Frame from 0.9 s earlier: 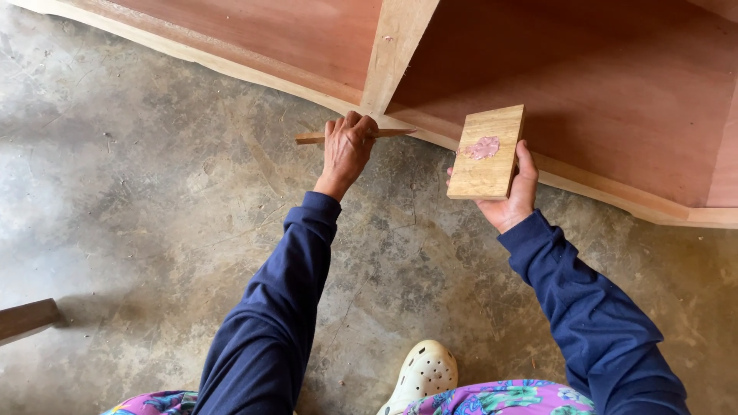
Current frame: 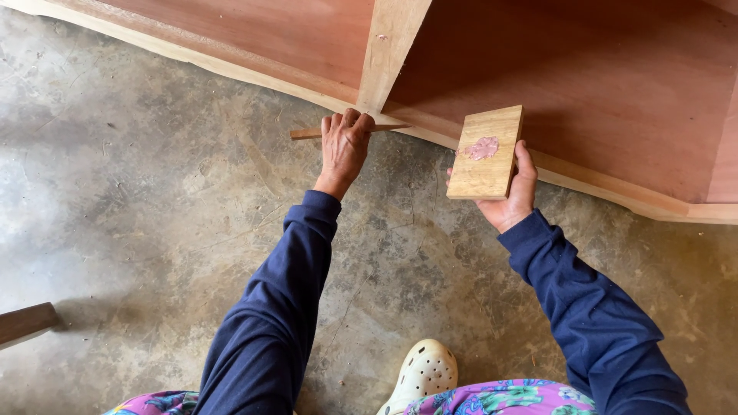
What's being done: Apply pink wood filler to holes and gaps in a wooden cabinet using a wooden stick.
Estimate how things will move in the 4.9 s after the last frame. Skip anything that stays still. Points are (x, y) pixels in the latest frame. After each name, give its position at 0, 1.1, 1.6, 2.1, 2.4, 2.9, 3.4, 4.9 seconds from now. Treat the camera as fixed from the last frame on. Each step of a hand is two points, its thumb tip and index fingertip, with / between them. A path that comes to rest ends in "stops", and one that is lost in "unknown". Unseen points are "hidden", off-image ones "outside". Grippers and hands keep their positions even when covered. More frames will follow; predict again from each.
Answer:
thin wooden applicator stick: (349, 130) (356, 148) (352, 140) (347, 132) (349, 139) (351, 134) (347, 135) (314, 187)
left hand: (369, 127)/(369, 127) (373, 148)/(372, 141) (372, 138)/(369, 134) (369, 127)/(362, 130) (370, 136)/(364, 136) (372, 133)/(368, 131) (367, 132)/(363, 130) (332, 186)/(332, 183)
right hand: (524, 141)/(483, 136) (525, 141)/(483, 136) (525, 142)/(482, 137) (524, 141)/(479, 138) (523, 142)/(481, 137) (524, 142)/(481, 138) (523, 142)/(480, 138) (507, 139)/(468, 135)

